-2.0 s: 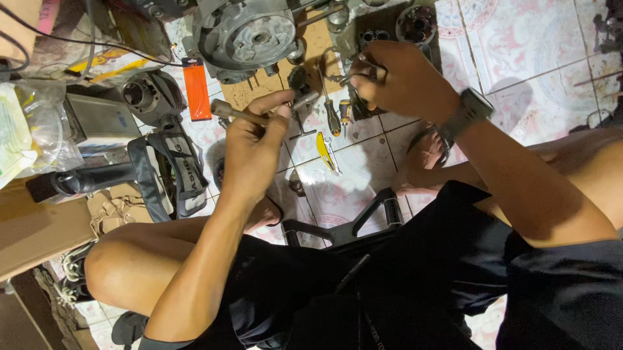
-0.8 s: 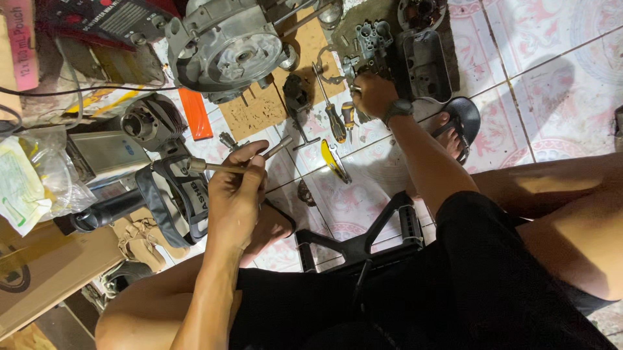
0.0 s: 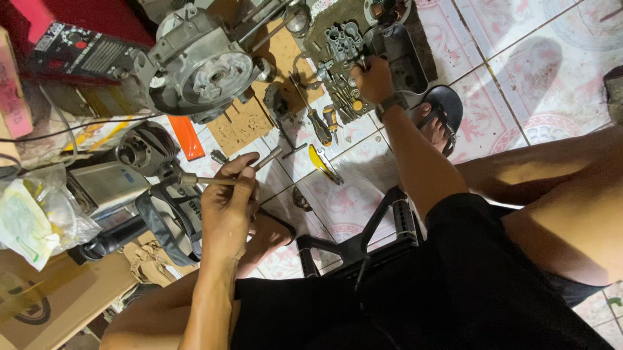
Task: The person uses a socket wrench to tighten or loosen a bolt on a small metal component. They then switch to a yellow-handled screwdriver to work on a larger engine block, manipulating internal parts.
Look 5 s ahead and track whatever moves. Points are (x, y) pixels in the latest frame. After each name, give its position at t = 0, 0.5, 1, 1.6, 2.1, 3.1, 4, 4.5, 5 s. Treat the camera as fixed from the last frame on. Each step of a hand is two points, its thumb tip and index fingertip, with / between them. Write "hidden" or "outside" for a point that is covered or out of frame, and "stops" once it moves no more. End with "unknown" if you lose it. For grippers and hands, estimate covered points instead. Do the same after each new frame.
Y-shaped socket wrench: (239, 181) (242, 176) (242, 173) (241, 173) (227, 176) (178, 207) (242, 179) (238, 178) (199, 215)
left hand: (250, 172)/(257, 159) (251, 167)/(258, 156) (252, 162)/(258, 153) (250, 164)/(256, 155) (237, 166)/(245, 154) (179, 198)/(189, 187) (248, 170)/(257, 161) (243, 172)/(252, 161) (209, 207)/(209, 190)
right hand: (354, 67)/(360, 77) (346, 71)/(348, 74) (338, 67)/(344, 75) (335, 68)/(357, 67) (355, 62)/(365, 76) (347, 99)/(348, 110) (364, 115)/(364, 113) (360, 116)/(365, 109) (242, 140)/(239, 126)

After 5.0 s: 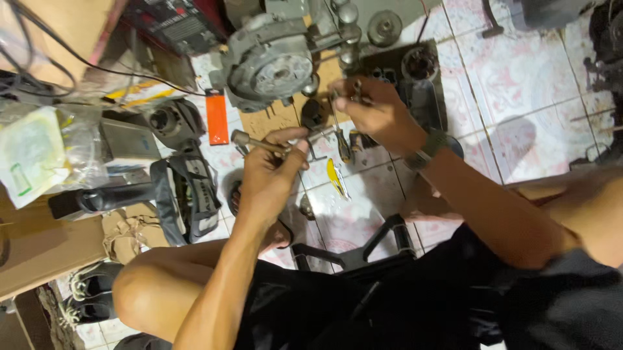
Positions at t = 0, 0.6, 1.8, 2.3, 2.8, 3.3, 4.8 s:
Y-shaped socket wrench: (289, 151) (281, 164) (288, 166) (292, 173) (285, 173) (283, 171) (292, 175)
small silver ring spanner: (356, 92) (377, 128) (384, 133) (377, 140) (373, 138) (350, 131) (351, 167)
left hand: (304, 144)/(304, 132) (301, 158)/(303, 146) (311, 163)/(310, 151) (310, 170)/(314, 155) (306, 169)/(310, 153) (302, 166)/(304, 150) (312, 167)/(316, 157)
right hand: (337, 104)/(337, 94) (349, 138)/(345, 127) (353, 143)/(348, 135) (350, 150)/(342, 136) (359, 147)/(339, 133) (359, 154)/(338, 128) (356, 146)/(338, 146)

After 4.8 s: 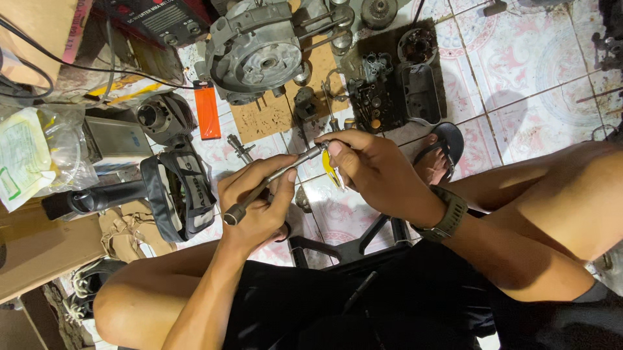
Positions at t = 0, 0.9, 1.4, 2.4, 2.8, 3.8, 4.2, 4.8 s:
Y-shaped socket wrench: (271, 178) (274, 179) (277, 186) (276, 190) (278, 190) (280, 192) (280, 193) (277, 184)
small silver ring spanner: (336, 165) hidden hidden (348, 171) (346, 167) (354, 178) (350, 175) (345, 167)
left hand: (292, 168)/(296, 158) (292, 170)/(297, 161) (298, 173)/(306, 165) (298, 176)/(307, 168) (301, 175)/(309, 167) (302, 177)/(309, 170) (301, 177)/(308, 168) (285, 159)/(306, 167)
right hand: (340, 143)/(322, 143) (338, 147)/(324, 139) (333, 155)/(322, 138) (339, 144)/(322, 142) (343, 143)/(331, 146) (336, 149)/(324, 146) stops

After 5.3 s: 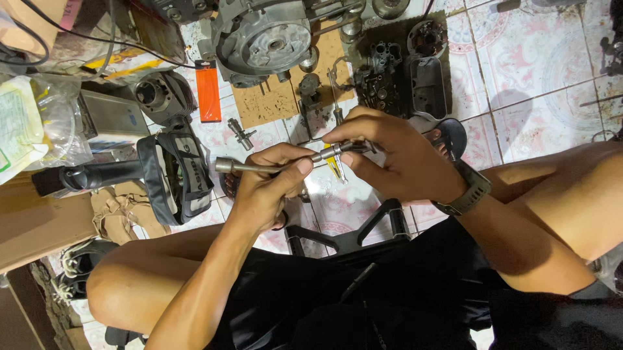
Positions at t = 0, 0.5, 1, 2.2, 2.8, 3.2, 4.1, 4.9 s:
Y-shaped socket wrench: (282, 169) (290, 175) (285, 165) (296, 174) (276, 159) (271, 164) (290, 164) (298, 182)
small silver ring spanner: (358, 147) (348, 122) (369, 144) (358, 122) (346, 133) (342, 134) (350, 135) (356, 147)
small bolt with nut: (343, 148) (354, 158) (336, 136) (354, 156) (316, 122) (319, 127) (332, 137) (356, 172)
left hand: (308, 163)/(315, 155) (320, 173)/(323, 168) (310, 153)/(313, 151) (325, 168)/(327, 165) (295, 143)/(298, 141) (293, 151)/(297, 145) (308, 155)/(310, 152) (327, 182)/(333, 173)
right hand: (347, 151)/(325, 136) (358, 135)/(334, 128) (346, 145)/(348, 124) (361, 132)/(350, 119) (347, 144)/(349, 135) (345, 142)/(343, 123) (354, 141)/(343, 118) (355, 145)/(352, 142)

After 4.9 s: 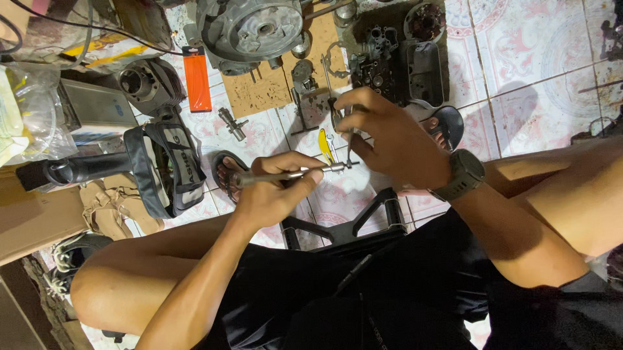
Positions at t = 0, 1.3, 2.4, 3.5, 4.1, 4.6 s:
Y-shaped socket wrench: (290, 175) (285, 168) (270, 156) (273, 156) (285, 174) (276, 162)
small silver ring spanner: (350, 138) (346, 130) (341, 140) (339, 133) (348, 139) (343, 133)
small bolt with nut: (350, 164) (342, 149) (316, 124) (316, 129) (347, 164) (322, 136)
left hand: (320, 175)/(326, 165) (312, 165)/(316, 158) (290, 147)/(293, 140) (292, 150)/(295, 143) (313, 173)/(322, 164) (302, 154)/(302, 149)
right hand: (349, 135)/(346, 132) (342, 133)/(336, 129) (336, 140)/(333, 134) (341, 129)/(343, 134) (343, 129)/(340, 127) (347, 123)/(349, 128)

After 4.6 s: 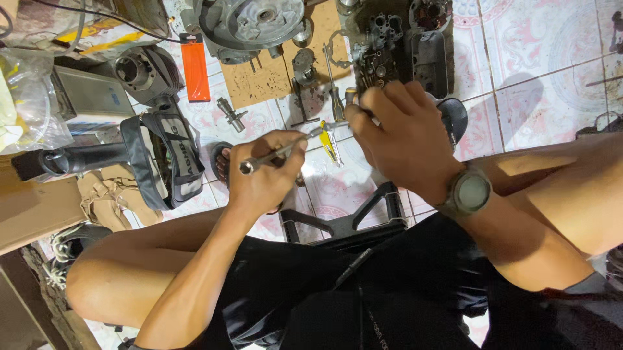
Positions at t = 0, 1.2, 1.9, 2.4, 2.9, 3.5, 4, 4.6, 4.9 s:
Y-shaped socket wrench: (278, 153) (283, 148) (260, 132) (276, 143) (271, 142) (264, 136) (279, 148) (267, 139) (251, 131)
small silver ring spanner: (349, 122) (355, 120) (337, 122) (355, 124) (347, 122) (346, 128) (356, 115) (344, 123) (331, 123)
small bolt with nut: (326, 126) (349, 144) (316, 104) (340, 133) (329, 130) (329, 114) (348, 143) (322, 124) (309, 99)
left hand: (305, 145)/(305, 140) (303, 147)/(305, 140) (279, 124)/(279, 122) (297, 138)/(298, 133) (292, 138)/(293, 134) (283, 129)/(284, 125) (301, 146)/(303, 144) (286, 135)/(287, 131) (271, 127)/(274, 121)
right hand: (353, 112)/(355, 118) (351, 109)/(353, 110) (340, 134)/(338, 119) (347, 127)/(344, 120) (351, 112)/(350, 112) (338, 135)/(347, 131) (350, 105)/(354, 102) (348, 114)/(350, 116) (335, 131)/(334, 123)

